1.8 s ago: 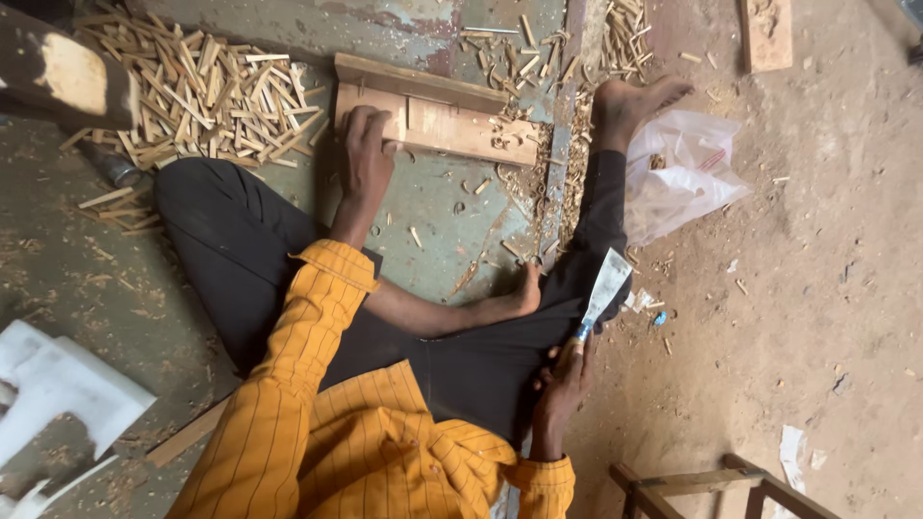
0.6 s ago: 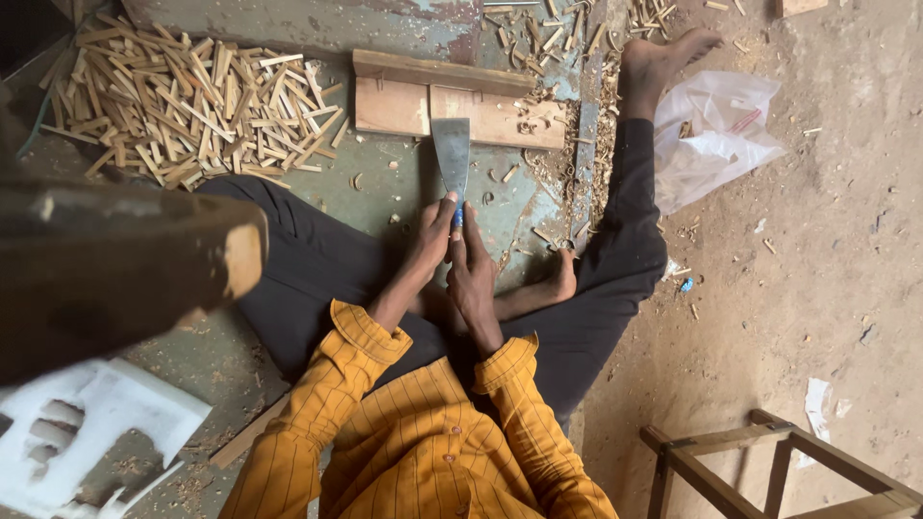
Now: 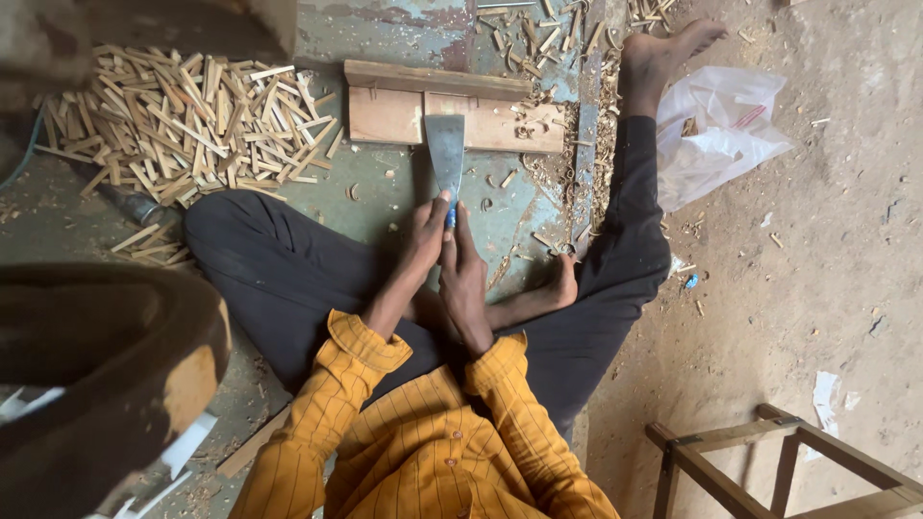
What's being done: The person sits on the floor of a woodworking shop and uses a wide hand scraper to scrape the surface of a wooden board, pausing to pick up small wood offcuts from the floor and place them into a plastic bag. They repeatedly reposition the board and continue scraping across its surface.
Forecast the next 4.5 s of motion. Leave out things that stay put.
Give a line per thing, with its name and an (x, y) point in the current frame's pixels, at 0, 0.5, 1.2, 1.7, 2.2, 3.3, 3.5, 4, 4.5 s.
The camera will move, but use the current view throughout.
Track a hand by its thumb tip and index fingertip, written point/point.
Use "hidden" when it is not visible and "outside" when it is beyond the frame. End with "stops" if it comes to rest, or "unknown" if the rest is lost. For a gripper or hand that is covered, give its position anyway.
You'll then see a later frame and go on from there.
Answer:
wide metal scraper with blue collar: (448, 176) (441, 152) (439, 176) (441, 173) (438, 180) (534, 246) (518, 229) (450, 184) (449, 185)
left hand: (445, 191)/(462, 212) (443, 146)/(458, 174) (441, 170)/(460, 202) (441, 167)/(454, 205) (439, 172)/(456, 210) (432, 104)/(419, 102) (436, 103)/(419, 103) (451, 176)/(458, 193) (453, 191)/(459, 213)
right hand: (448, 232)/(463, 203) (436, 211)/(454, 179) (440, 227)/(458, 191) (436, 242)/(454, 207) (439, 243)/(453, 209) (535, 301)/(538, 270) (521, 283)/(525, 250) (461, 237)/(471, 202) (454, 238)/(465, 206)

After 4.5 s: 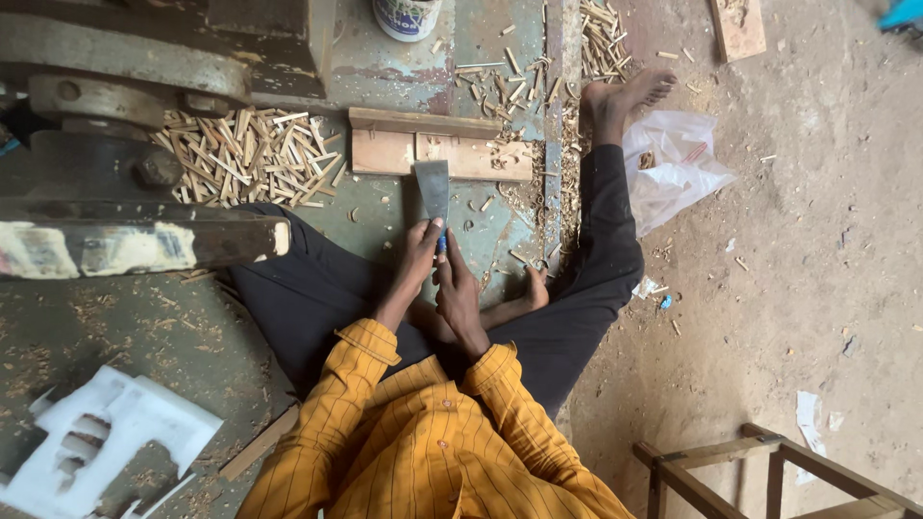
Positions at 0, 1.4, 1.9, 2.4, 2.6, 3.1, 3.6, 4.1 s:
wide metal scraper with blue collar: (436, 209) (458, 229) (599, 301) (592, 309) (593, 313) (594, 313) (611, 308) (618, 305)
small wooden stick: (418, 147) (418, 147) (390, 140) hidden hidden hidden hidden hidden
small wooden stick: hidden hidden hidden hidden hidden (500, 79) (400, 160) (422, 155)
left hand: (440, 214)/(445, 234) (450, 212)/(446, 232) (398, 129)/(388, 130) (473, 95)/(477, 86) (497, 74)/(500, 72) (494, 82)/(503, 68) (396, 165)/(397, 155) (420, 167)/(425, 160)
right hand: (440, 254)/(450, 227) (459, 269)/(467, 240) (577, 355)/(597, 330) (567, 350)/(590, 333) (567, 351)/(581, 336) (568, 352)/(581, 337) (582, 349)/(596, 335) (589, 348)/(600, 334)

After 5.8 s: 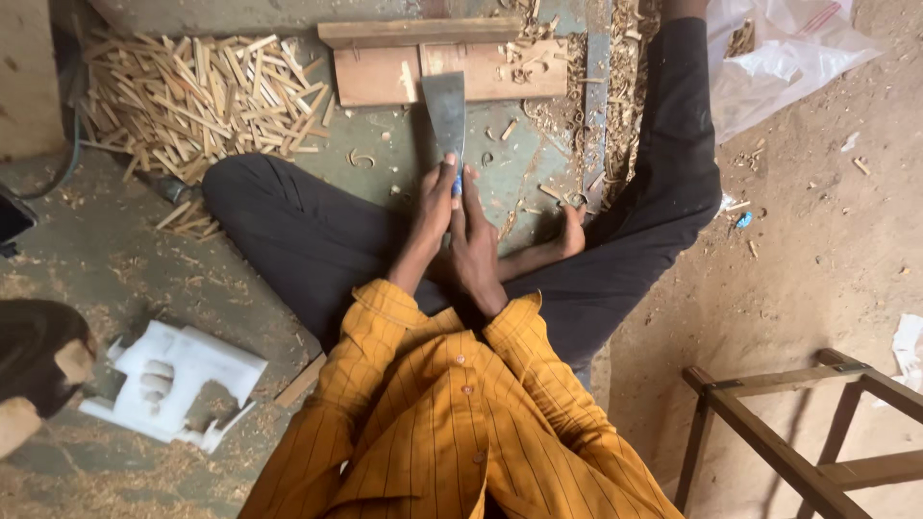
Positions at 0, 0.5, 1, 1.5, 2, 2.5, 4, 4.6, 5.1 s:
wide metal scraper with blue collar: (448, 137) (444, 121) (463, 144) (489, 161) (444, 135) (439, 112) (654, 251) (651, 259) (652, 250)
small wooden stick: (424, 59) (424, 59) (424, 59) (418, 59) (419, 54) (419, 54) (467, 22) hidden hidden
left hand: (452, 155)/(476, 176) (443, 126)/(463, 151) (426, 95)/(432, 102) (416, 57)/(413, 57) (423, 107)/(436, 126) (440, 108)/(444, 127) (473, 26)/outside outside outside
right hand: (457, 203)/(470, 169) (440, 183)/(461, 146) (466, 196)/(472, 161) (491, 221)/(503, 186) (449, 195)/(465, 160) (438, 173)/(458, 141) (625, 299)/(634, 272) (619, 306)/(631, 281) (620, 299)/(633, 273)

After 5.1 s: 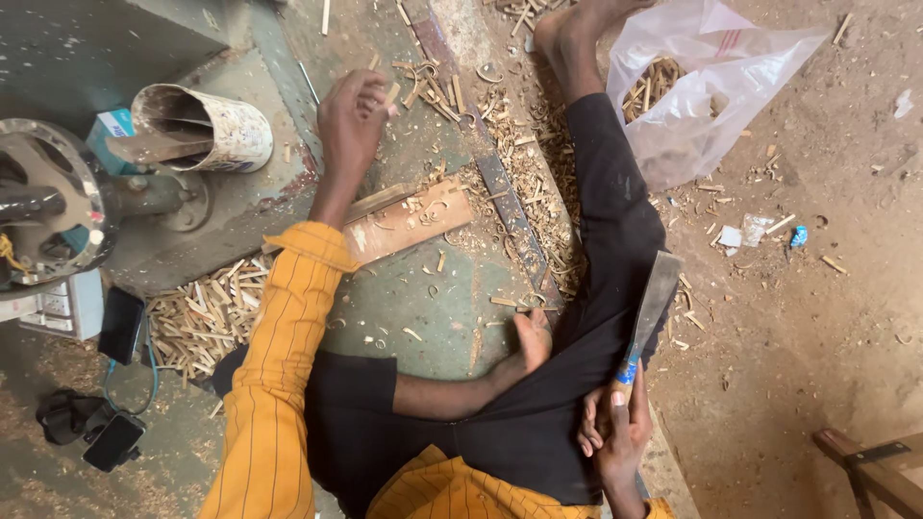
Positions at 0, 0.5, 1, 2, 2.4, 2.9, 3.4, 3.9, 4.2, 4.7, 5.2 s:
wide metal scraper with blue collar: (643, 326) (643, 316) (649, 302) (648, 319) (643, 326) (664, 350) (648, 348) (654, 357) (650, 350) (649, 351) (655, 365)
translucent plastic bag of wood pieces: (695, 89) (695, 89) (695, 89) (695, 89) (695, 89) (693, 129) (701, 122) (694, 118) (701, 120) (677, 116) (687, 122)
small flat wood offcut: (389, 95) (373, 140) (368, 199) (615, 268) hidden hidden hidden hidden hidden hidden hidden
left hand: (386, 111)/(383, 86) (364, 153)/(347, 140) (347, 225)/(347, 205) (493, 303)/(500, 279) (559, 215)/(563, 198) (653, 219)/(687, 210) (658, 132)/(677, 106) (675, 158)/(695, 125) (710, 157)/(719, 153) (611, 53)/(611, 43) (690, 123)/(692, 109)
right hand: (617, 394)/(635, 355) (621, 380)/(637, 341) (634, 363)/(643, 324) (647, 374)/(636, 353) (617, 385)/(628, 347) (631, 407)/(643, 364) (628, 406)/(632, 369) (631, 414)/(641, 374) (629, 410)/(636, 373) (632, 411)/(633, 370) (642, 423)/(646, 381)

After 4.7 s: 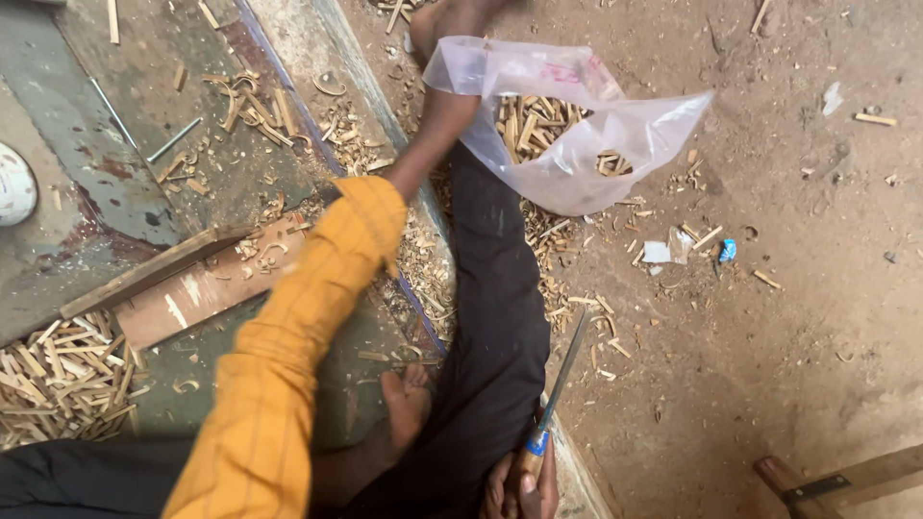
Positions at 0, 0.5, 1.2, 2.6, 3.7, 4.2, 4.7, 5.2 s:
wide metal scraper with blue collar: (557, 396) (565, 411) (568, 398) (544, 373) (540, 378) stops
translucent plastic bag of wood pieces: (562, 127) (595, 127) (598, 123) (576, 136) stops
handful of wood offcuts: (260, 111) (260, 111) (260, 111) (305, 143) (325, 126) (336, 150) hidden hidden
left hand: (492, 52)/(492, 40) (604, 126)/(608, 110) (584, 153)/(591, 122) (298, 135)/(300, 89) (344, 110)/(328, 100) (363, 138)/(348, 130) (316, 150)/(312, 137) (183, 106)/(164, 67)
right hand: (530, 476)/(543, 417) (541, 489)/(558, 428) (543, 474)/(560, 415) (530, 444)/(530, 395) (529, 442)/(521, 400) (524, 445)/(532, 389) (525, 447)/(539, 388) (526, 443)/(547, 386)

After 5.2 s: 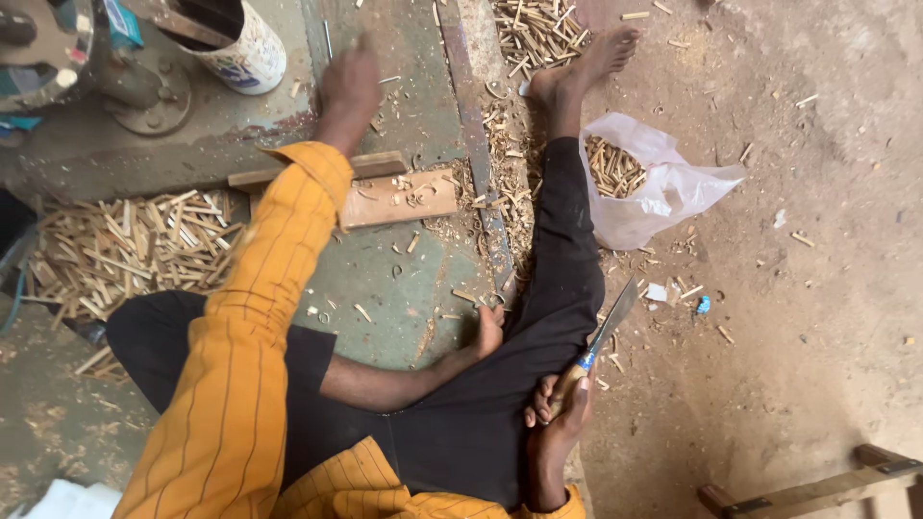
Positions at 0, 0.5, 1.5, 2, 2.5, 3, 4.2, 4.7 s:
wide metal scraper with blue collar: (600, 339) (599, 343) (599, 339) (599, 340) (612, 359) (607, 344) (616, 334) (621, 331)
left hand: (366, 67)/(364, 36) (377, 98)/(379, 89) (443, 132)/(442, 124) (453, 131)/(455, 129) unknown
right hand: (587, 380)/(594, 351) (588, 380)/(593, 350) (588, 382)/(595, 352) (584, 382)/(590, 352) (585, 410)/(599, 385) (589, 389)/(598, 363) (611, 365)/(593, 360) (619, 363)/(599, 361)

